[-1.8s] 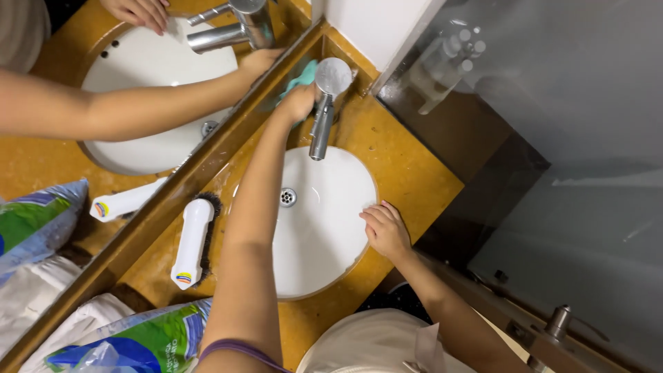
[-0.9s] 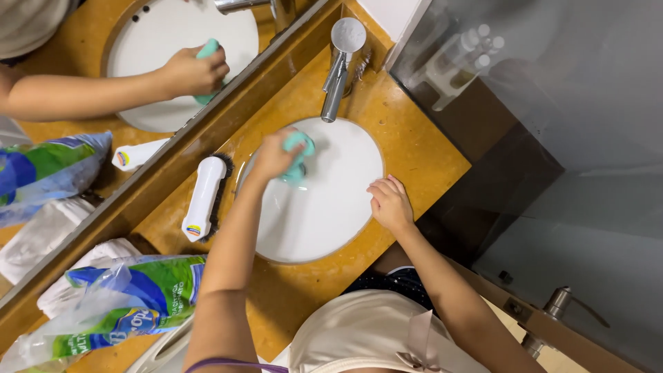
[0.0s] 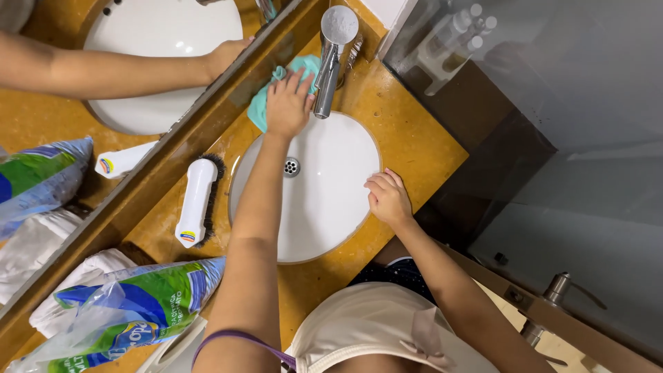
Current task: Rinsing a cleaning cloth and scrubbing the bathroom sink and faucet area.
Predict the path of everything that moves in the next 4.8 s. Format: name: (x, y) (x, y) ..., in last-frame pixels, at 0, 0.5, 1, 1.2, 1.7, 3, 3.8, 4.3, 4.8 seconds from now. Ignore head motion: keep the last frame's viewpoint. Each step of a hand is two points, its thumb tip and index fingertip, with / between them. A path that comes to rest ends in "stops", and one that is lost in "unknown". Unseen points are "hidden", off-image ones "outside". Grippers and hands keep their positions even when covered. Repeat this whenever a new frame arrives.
teal cleaning cloth: (280, 91) (367, 73) (359, 87) (295, 101) (288, 68) (365, 115) (372, 74) (410, 187) (301, 254)
left hand: (313, 97)/(312, 79) (384, 85)/(380, 71) (359, 103)/(365, 90) (309, 104)/(311, 97) (312, 84)/(314, 69) (363, 110)/(358, 92) (377, 89)/(381, 71) (419, 194)/(438, 188) (322, 251)/(325, 245)
right hand: (374, 189)/(365, 187) (372, 188)/(365, 187) (370, 188)/(365, 187) (371, 189)/(366, 189) (374, 190)/(367, 188) (371, 188)/(368, 188) (385, 197)/(380, 194) (505, 189)/(500, 189) (434, 165)/(437, 155)

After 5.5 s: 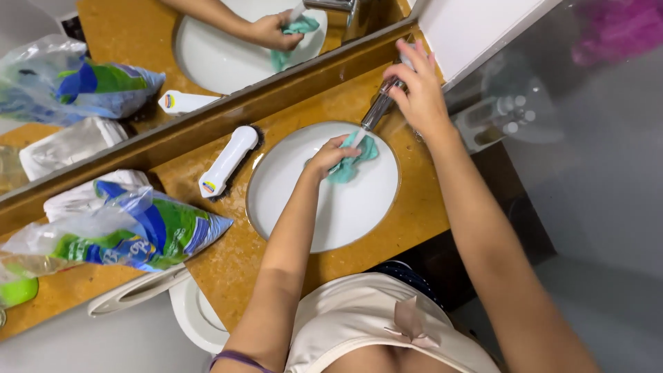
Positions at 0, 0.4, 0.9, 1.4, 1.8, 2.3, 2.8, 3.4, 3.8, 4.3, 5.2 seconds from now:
teal cleaning cloth: (352, 157) (339, 160) (365, 158) (361, 157) (348, 167) (342, 156) (334, 158) (354, 144) (336, 152) (340, 164) (351, 161)
left hand: (359, 151)/(362, 143) (354, 153)/(356, 146) (346, 149)/(349, 140) (353, 138)/(352, 132) (352, 135)/(354, 130) (341, 133)/(343, 127) (304, 186)/(300, 172) (345, 147)/(350, 130) (318, 162)/(316, 149) (338, 175)/(343, 156) (344, 176)/(347, 164)
right hand: (392, 88)/(392, 80) (351, 151)/(352, 141) (373, 147)/(377, 138) (376, 156)/(382, 143) (337, 151)/(345, 139) (337, 152)/(344, 141) (343, 159)/(348, 127) (342, 167)/(344, 139) (345, 162)/(347, 129) (348, 167)/(333, 153) (379, 145)/(361, 137)

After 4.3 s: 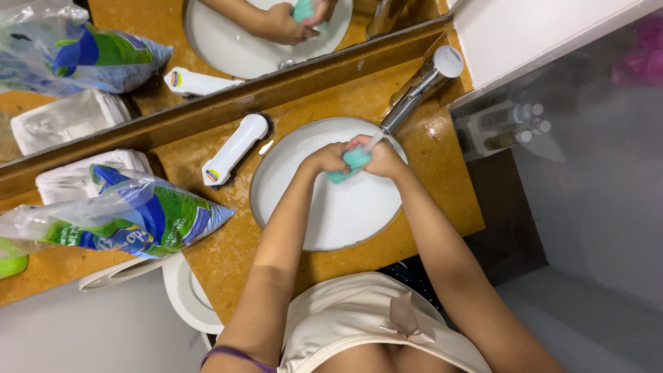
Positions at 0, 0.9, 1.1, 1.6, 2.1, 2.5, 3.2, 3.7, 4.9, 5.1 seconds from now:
teal cleaning cloth: (351, 163) (363, 161) (362, 175) (347, 165) (349, 180) (339, 195) (335, 192) (342, 191) (342, 208) (340, 215)
left hand: (348, 174)/(355, 153) (354, 175)/(358, 162) (349, 163)/(360, 162) (337, 174)/(339, 169) (332, 192)/(339, 164) (335, 189)/(330, 181) (342, 207)/(335, 202) (316, 210)/(343, 211) (332, 215)/(335, 208) (331, 217)/(332, 214)
right hand: (360, 167)/(346, 151) (395, 148)/(376, 137) (382, 145)/(350, 149) (340, 176)/(348, 163) (348, 196)/(347, 189) (335, 217)/(328, 207) (341, 187)/(341, 187) (344, 213)/(344, 206) (343, 198)/(327, 186) (347, 217)/(331, 191)

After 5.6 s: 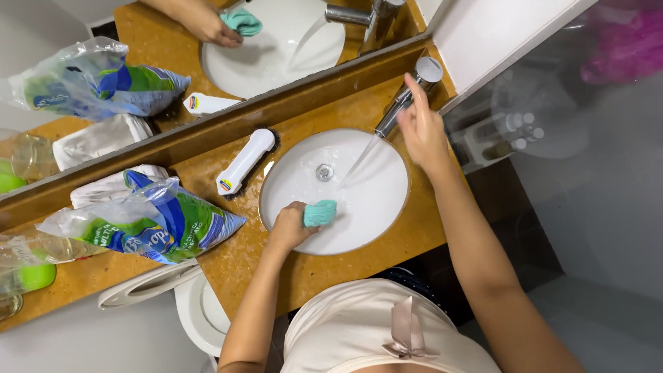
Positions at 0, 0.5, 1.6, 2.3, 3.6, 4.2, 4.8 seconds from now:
teal cleaning cloth: (319, 213) (331, 199) (397, 263) (341, 218) (439, 84) (413, 158) (431, 47)
left hand: (316, 228)/(307, 211) (330, 204)/(329, 190) (376, 251)/(374, 242) (359, 197)/(348, 204) (432, 60)/(422, 42) (400, 174)/(411, 145) (419, 65)/(437, 50)
right hand: (399, 115)/(401, 87) (349, 192)/(348, 172) (397, 244)/(401, 210) (415, 219)/(440, 197) (416, 210)/(420, 193) (420, 209)/(423, 193) (423, 211)/(425, 194)

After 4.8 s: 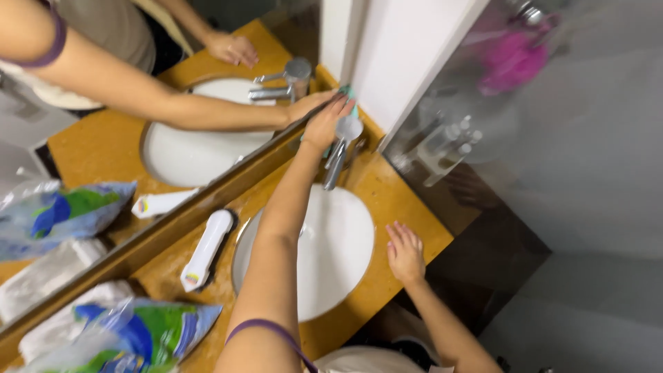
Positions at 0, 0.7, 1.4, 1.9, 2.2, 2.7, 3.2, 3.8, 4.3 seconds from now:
teal cleaning cloth: (346, 100) (275, 178) (196, 267) (189, 338) (197, 281) (181, 233) (178, 248) (241, 306) (246, 347)
white scrub brush: (207, 250) (207, 250) (207, 250) (193, 259) (301, 237) (399, 203) (389, 205) (385, 215) (385, 215)
left hand: (342, 117)/(352, 102) (278, 172)/(278, 163) (188, 274)/(161, 261) (187, 333)/(159, 328) (207, 280)/(192, 264) (176, 217)/(177, 213) (197, 244)/(165, 241) (250, 311)/(242, 301) (256, 352)/(238, 355)
right hand: (390, 244)/(387, 227) (392, 237)/(388, 221) (318, 242)/(308, 236) (213, 259)/(190, 241) (307, 251)/(315, 227) (399, 219)/(413, 205) (386, 219)/(402, 201) (129, 348)/(134, 295) (134, 317)/(146, 327)

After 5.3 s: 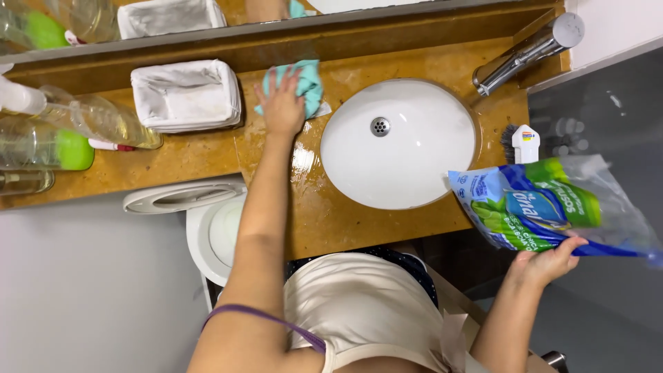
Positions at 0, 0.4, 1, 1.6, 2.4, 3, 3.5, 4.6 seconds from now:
teal cleaning cloth: (295, 89) (289, 158) (295, 157) (283, 184) (415, 265) (379, 211) (343, 216) (304, 219)
left hand: (300, 98)/(299, 69) (289, 157)/(285, 143) (321, 175)/(313, 141) (283, 187)/(286, 182) (405, 249)/(412, 235) (398, 227)/(404, 211) (357, 234)/(365, 221) (191, 125)/(199, 118)
right hand: (587, 240)/(577, 238) (581, 222)/(582, 212) (595, 242)/(605, 231) (571, 261)/(617, 275) (472, 325)/(513, 319) outside/(481, 357) (452, 351)/(461, 332) (385, 207)/(391, 195)

